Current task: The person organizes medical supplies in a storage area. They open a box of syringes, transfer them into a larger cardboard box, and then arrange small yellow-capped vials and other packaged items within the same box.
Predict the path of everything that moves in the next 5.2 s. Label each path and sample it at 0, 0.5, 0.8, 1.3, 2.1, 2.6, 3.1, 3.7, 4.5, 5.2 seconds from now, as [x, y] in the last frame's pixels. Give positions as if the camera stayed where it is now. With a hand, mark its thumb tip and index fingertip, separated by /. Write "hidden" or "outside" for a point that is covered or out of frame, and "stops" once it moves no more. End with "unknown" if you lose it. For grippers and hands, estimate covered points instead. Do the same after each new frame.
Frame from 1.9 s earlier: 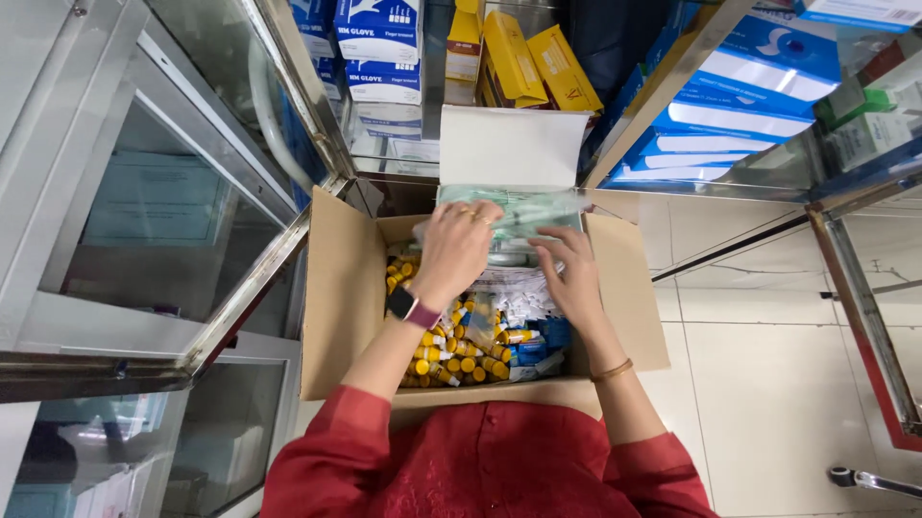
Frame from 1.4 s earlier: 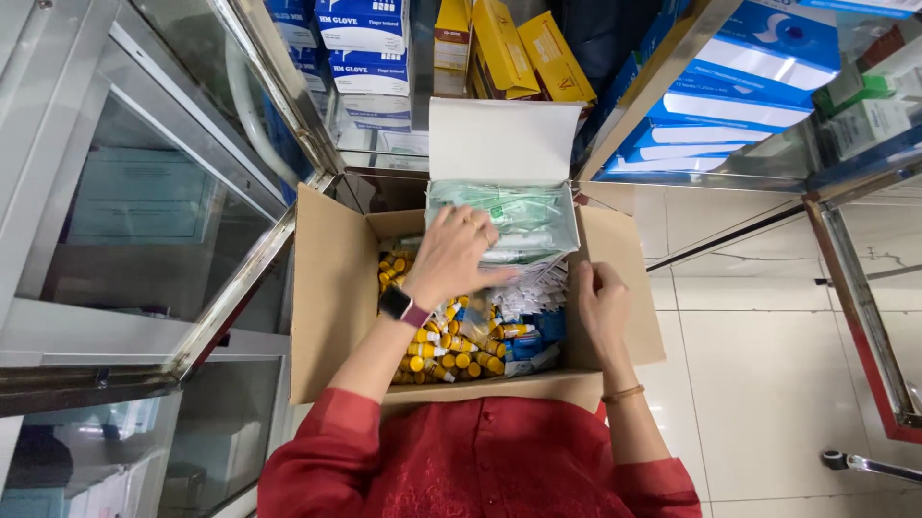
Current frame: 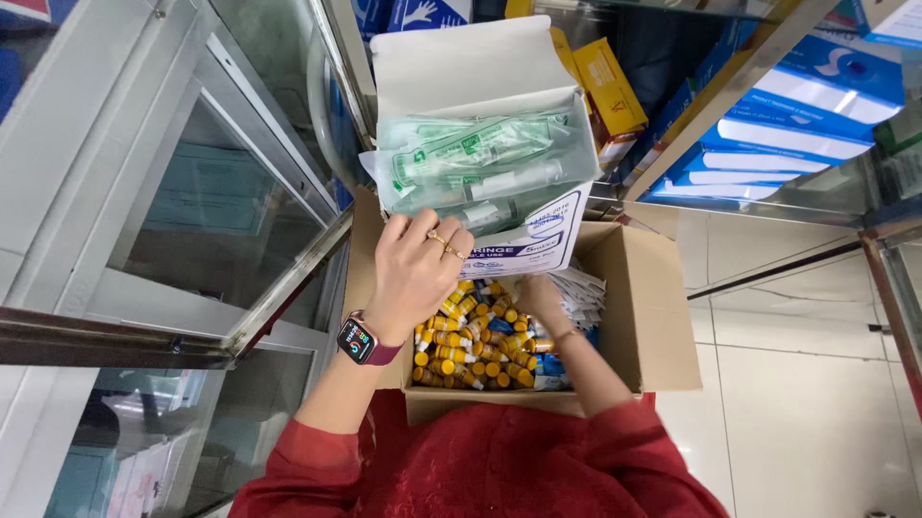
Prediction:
white syringe box: [483, 165] [473, 176] [464, 193] [489, 231] [493, 245] stops
wrapped syringe: hidden hidden hidden [655, 237] [496, 255] [471, 251] [490, 255] stops
wrapped syringe: hidden hidden hidden [558, 363] [558, 363] [558, 363] [558, 363] [548, 386] [537, 385] [615, 282]
left hand: [453, 253]/[456, 248] [436, 274]/[433, 272] [425, 293]/[424, 297] [474, 310]/[471, 314] [458, 313]/[460, 314] [457, 301]/[464, 286] [465, 303]/[455, 298] [458, 299]/[447, 303] stops
right hand: [513, 295]/[522, 278] [497, 269]/[498, 251] [517, 278]/[521, 261] [662, 288]/[679, 274] [484, 268]/[484, 227] [470, 282]/[470, 219] [510, 304]/[496, 265] [570, 375]/[566, 374] [561, 383]/[558, 380] [608, 286]/[626, 278]

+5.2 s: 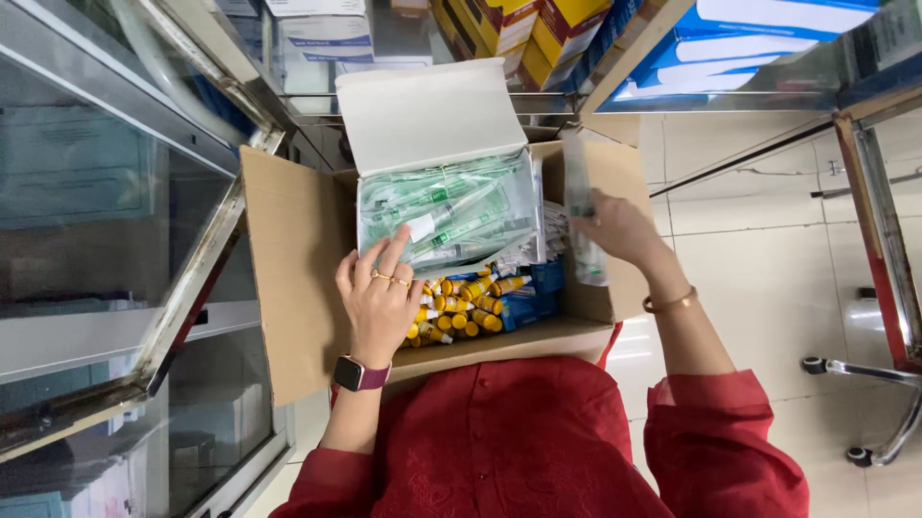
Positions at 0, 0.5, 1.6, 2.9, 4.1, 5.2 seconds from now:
white syringe box: [444, 199] [446, 194] [452, 210] [451, 208] outside outside
wrapped syringe: [582, 213] [440, 225] hidden hidden hidden hidden
left hand: [418, 276]/[403, 280] [421, 274]/[404, 280] [478, 292]/[463, 250] [385, 232]/[355, 203] unknown
right hand: [576, 219]/[593, 205] [436, 255]/[408, 208] [546, 149]/[516, 144] [523, 234]/[505, 213] outside [540, 100]/[530, 58]

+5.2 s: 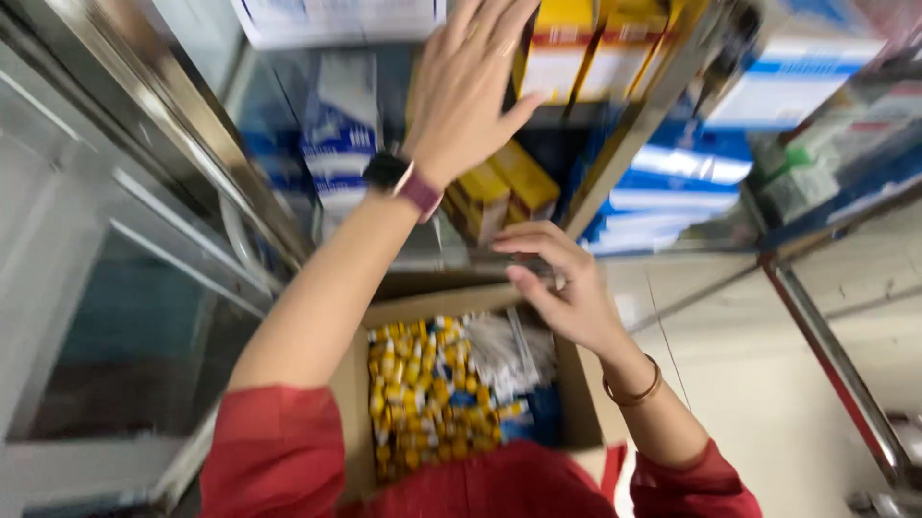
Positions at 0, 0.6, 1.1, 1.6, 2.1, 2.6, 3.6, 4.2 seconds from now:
small yellow carton: [555, 50] [467, 209] [495, 376] [510, 381] [483, 370] [491, 380] [490, 364] [490, 361]
left hand: [531, 90]/[517, 7] [496, 288]/[487, 257] [516, 440]/[513, 429] [485, 387]/[457, 364] [435, 364]/[434, 375] [438, 367]/[438, 370] [443, 371]/[435, 374] [427, 398]/[431, 397]
right hand: [509, 271]/[499, 247] [588, 392]/[575, 383] [509, 427]/[517, 367] [540, 370]/[536, 364] [507, 363]/[533, 331] [545, 379]/[546, 379] [517, 406]/[516, 344] [517, 407]/[524, 342]

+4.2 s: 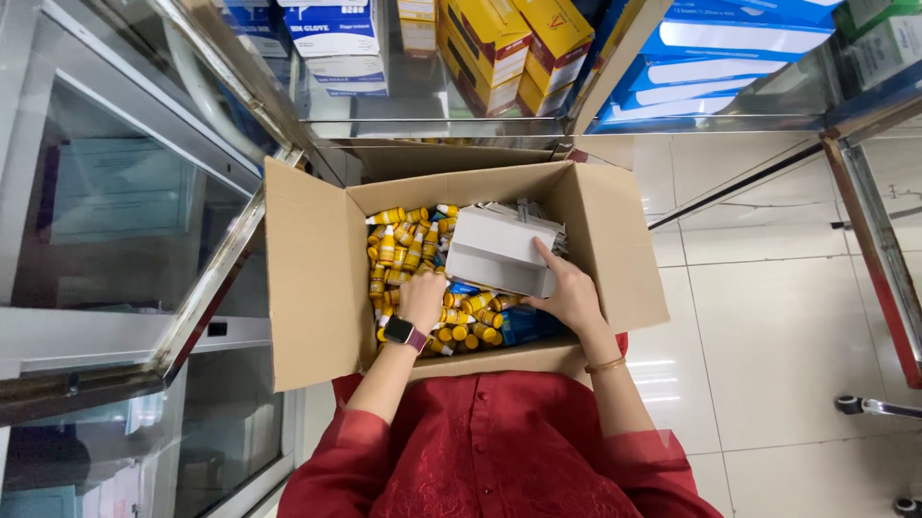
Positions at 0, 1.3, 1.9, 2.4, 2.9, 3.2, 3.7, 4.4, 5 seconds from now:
yellow vial with white cap: hidden hidden hidden [521, 278] [530, 295] stops
yellow vial with white cap: hidden hidden hidden hidden hidden hidden [386, 251] [516, 270] [518, 278]
left hand: [432, 291]/[436, 290] [412, 246]/[414, 235] [417, 250]/[417, 225] [523, 279]/[520, 270] [513, 265]/[513, 266] [415, 273]/[418, 269] [401, 277]/[404, 280] [515, 270]/[517, 271] [419, 266]/[419, 264]

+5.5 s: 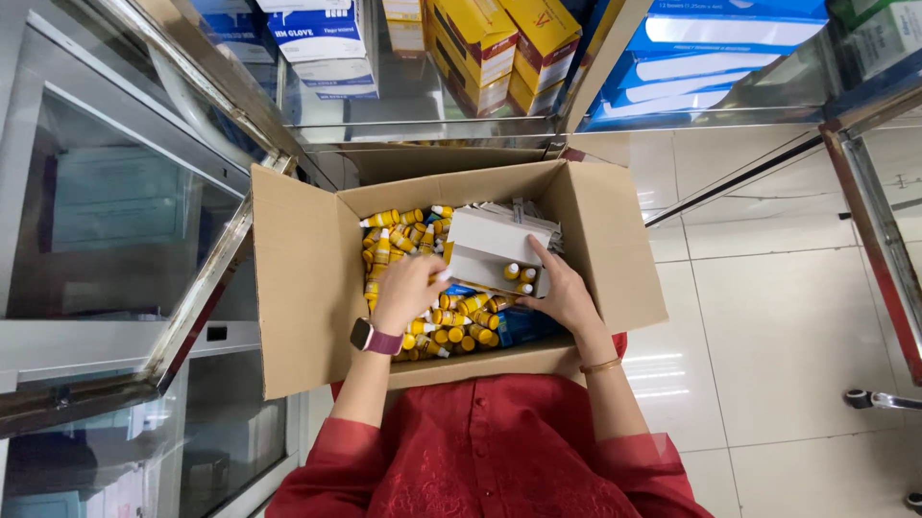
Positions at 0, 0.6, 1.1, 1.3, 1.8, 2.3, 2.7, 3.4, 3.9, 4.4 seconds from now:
yellow vial with white cap: [436, 276] [509, 284] stops
yellow vial with white cap: hidden hidden hidden hidden hidden hidden hidden hidden [404, 240] [494, 281]
left hand: [444, 281]/[442, 274] [512, 284]/[508, 282] [451, 256]/[438, 247] [447, 252]/[441, 255] [391, 246]/[388, 237] [485, 260]/[484, 249] [504, 271]/[503, 265] [410, 267]/[394, 265] [416, 241]/[400, 233] [501, 283]/[496, 273]

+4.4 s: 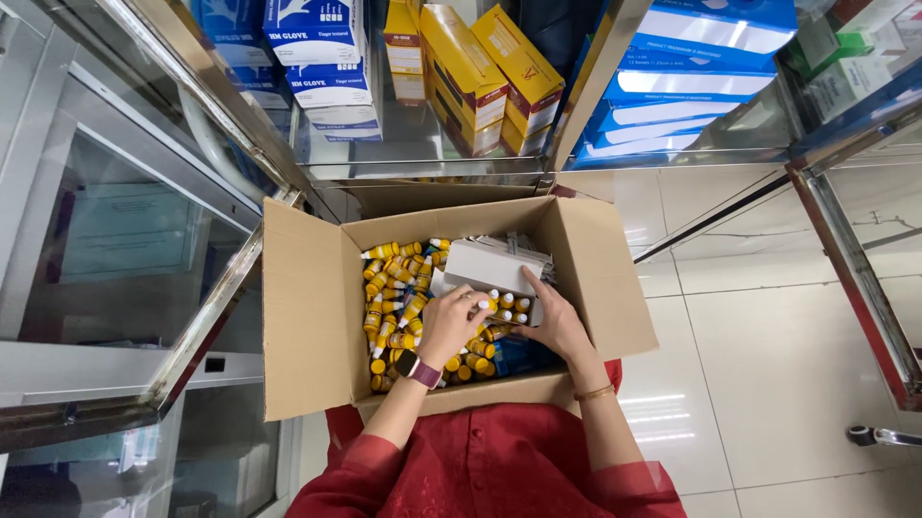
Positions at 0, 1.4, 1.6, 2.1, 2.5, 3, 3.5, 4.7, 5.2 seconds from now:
yellow vial with white cap: hidden hidden [417, 305] [477, 296] stops
yellow vial with white cap: hidden hidden hidden hidden hidden hidden [417, 260] [474, 311] [474, 311]
left hand: [490, 309]/[485, 299] [413, 337]/[418, 335] [412, 329]/[417, 327] [480, 300]/[477, 294] [445, 269]/[442, 267] [409, 279]/[410, 276] [424, 263]/[420, 259] [446, 341]/[444, 341] [460, 353]/[461, 346]

